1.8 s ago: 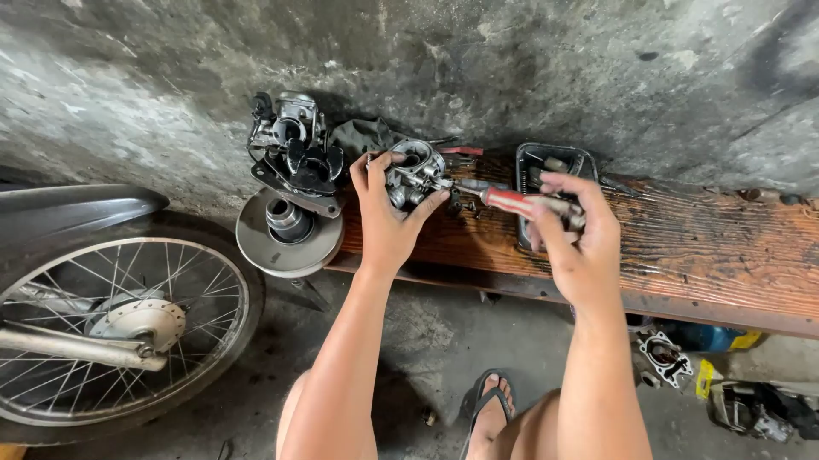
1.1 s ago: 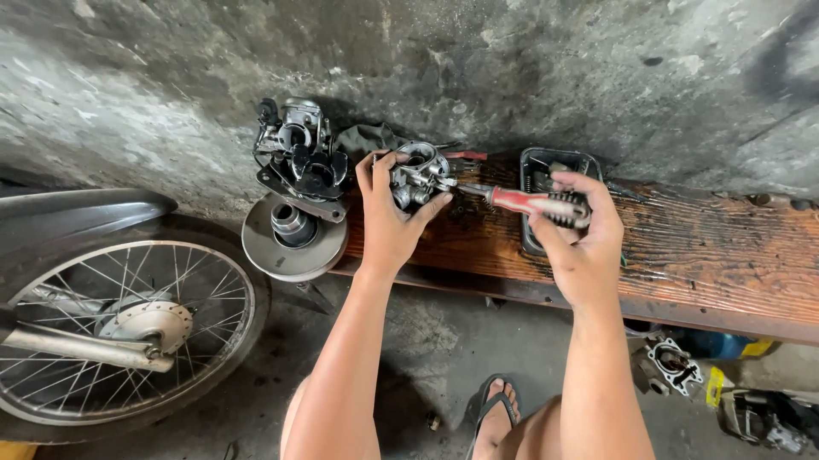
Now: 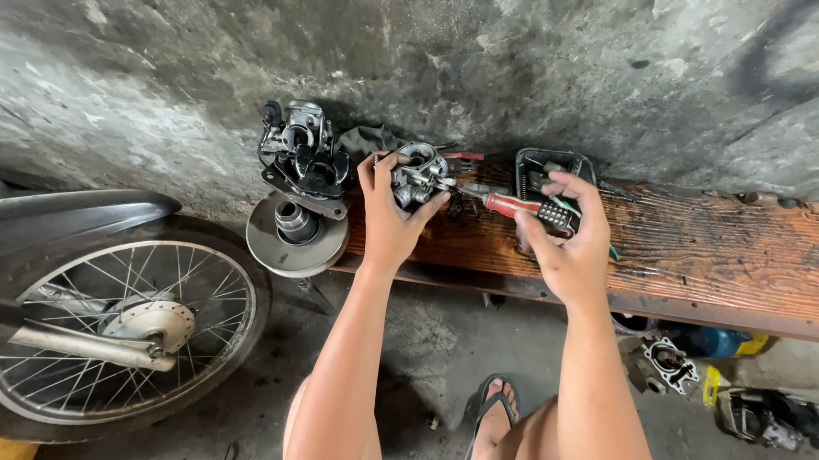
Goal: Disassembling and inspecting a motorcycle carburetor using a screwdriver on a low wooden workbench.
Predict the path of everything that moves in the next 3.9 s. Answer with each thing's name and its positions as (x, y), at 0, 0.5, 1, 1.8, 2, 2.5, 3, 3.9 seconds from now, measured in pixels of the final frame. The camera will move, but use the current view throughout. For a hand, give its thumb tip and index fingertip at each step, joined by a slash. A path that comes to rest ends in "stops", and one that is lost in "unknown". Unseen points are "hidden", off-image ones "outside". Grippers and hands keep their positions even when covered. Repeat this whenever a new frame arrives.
right hand: (518, 212)/(552, 177) (525, 204)/(557, 175) (554, 191)/(564, 169) (521, 213)/(556, 166) (545, 194)/(555, 170) (523, 214)/(560, 170) (533, 202)/(549, 175) (523, 208)/(551, 177)

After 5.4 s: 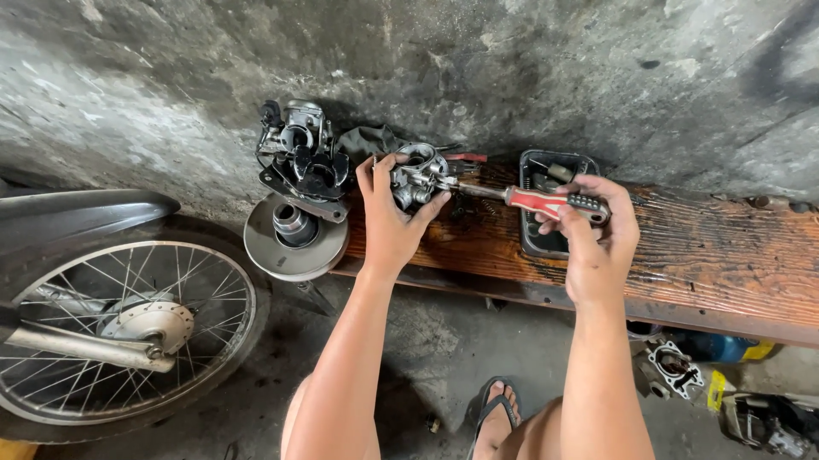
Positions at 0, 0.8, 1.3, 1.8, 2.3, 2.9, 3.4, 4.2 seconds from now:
screwdriver with stars-and-stripes handle: (536, 201) (508, 204) (511, 206) (512, 209) (515, 210) (518, 210) (514, 213) (518, 207)
right hand: (569, 204)/(581, 181) (526, 211)/(540, 191) (525, 218)/(537, 199) (525, 223)/(558, 180) (566, 198)/(567, 179) (559, 198)/(560, 176) (524, 227)/(558, 182) (564, 198)/(569, 174)

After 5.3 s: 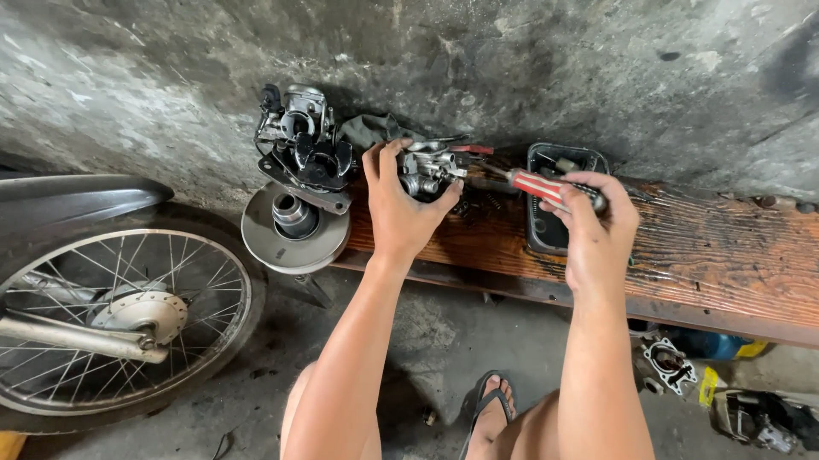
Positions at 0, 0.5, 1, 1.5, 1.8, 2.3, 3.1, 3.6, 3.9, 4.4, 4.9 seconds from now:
screwdriver with stars-and-stripes handle: (540, 187) (492, 163) (487, 163) (488, 165) (484, 165) (471, 164) (479, 166) stops
left hand: (459, 181)/(412, 147) (461, 191)/(416, 149) (457, 189)/(411, 140) (459, 188)/(414, 142) (444, 187)/(434, 154) (439, 190)/(434, 173) (423, 186)/(436, 171) (428, 181)/(434, 171) (428, 179)/(429, 173) (433, 185)/(433, 179) (439, 185)/(437, 184)
right hand: (568, 185)/(569, 175) (495, 168)/(498, 154) (498, 172)/(487, 154) (496, 177)/(488, 157) (497, 175)/(487, 153) (481, 181)/(474, 157) (454, 197)/(460, 195) (452, 199)/(455, 200) stops

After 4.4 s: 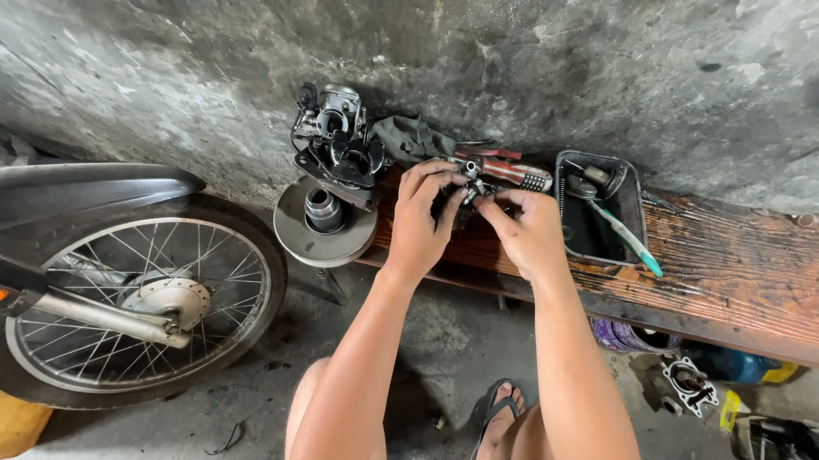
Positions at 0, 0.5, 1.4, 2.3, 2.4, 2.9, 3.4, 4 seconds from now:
left hand: (464, 188)/(464, 182) (470, 188)/(469, 188) (474, 192)/(471, 188) (504, 222)/(504, 230) (500, 222)/(501, 229) (497, 222)/(505, 228) (476, 217)/(454, 182) (484, 203)/(469, 179)
right hand: (483, 203)/(484, 205) (485, 201)/(484, 206) (503, 201)/(504, 202) (528, 237)/(532, 208) (534, 230)/(535, 204) (531, 207)/(530, 187) (470, 191)/(477, 183) (500, 185)/(502, 170)

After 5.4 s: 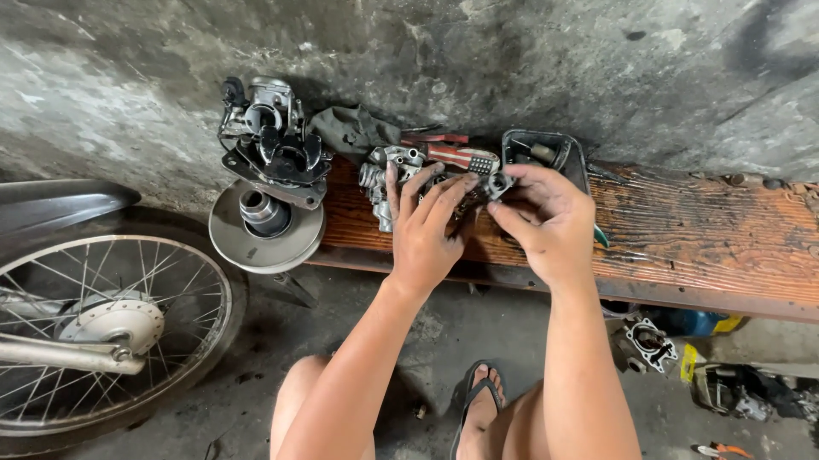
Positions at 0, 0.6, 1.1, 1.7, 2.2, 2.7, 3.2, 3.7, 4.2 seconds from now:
silver carburetor body: (394, 184) (394, 184) (394, 184) (390, 180) (384, 180) (390, 182) (388, 190) (370, 186) (379, 187)
small metal carburetor cover: (498, 185) (544, 187) (535, 187) (524, 188) stops
left hand: (477, 203)/(473, 178) (526, 238)/(539, 196) (455, 196)/(432, 162) (412, 219)/(354, 166) (411, 211)/(355, 156) (419, 210)/(361, 163) (418, 212)/(364, 186) (402, 212)/(338, 185) (413, 210)/(344, 168)
right hand: (489, 212)/(510, 174) (542, 203)/(551, 176) (497, 194)/(494, 178) (398, 195)/(422, 175) (455, 164)/(457, 156) (466, 184)/(457, 180) (450, 187)/(441, 178) (443, 177)/(439, 177) (460, 131)/(457, 133)

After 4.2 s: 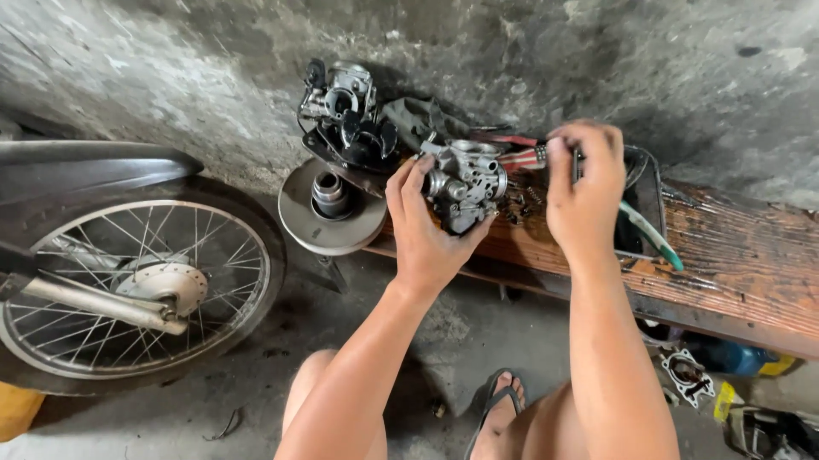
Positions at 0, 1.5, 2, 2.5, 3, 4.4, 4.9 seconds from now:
silver carburetor body: (462, 183) (475, 184) stops
left hand: (489, 211)/(431, 159) (488, 213)/(457, 156) (487, 211)/(456, 156) (491, 202)/(467, 154) (490, 202)/(468, 156) (493, 208)/(473, 156) (487, 210)/(467, 168)
right hand: (556, 136)/(551, 138) (528, 238)/(534, 216) (528, 238)/(539, 216) (536, 223)/(537, 228) (537, 235)/(543, 216) (545, 214)/(547, 251) (540, 220)/(546, 227)

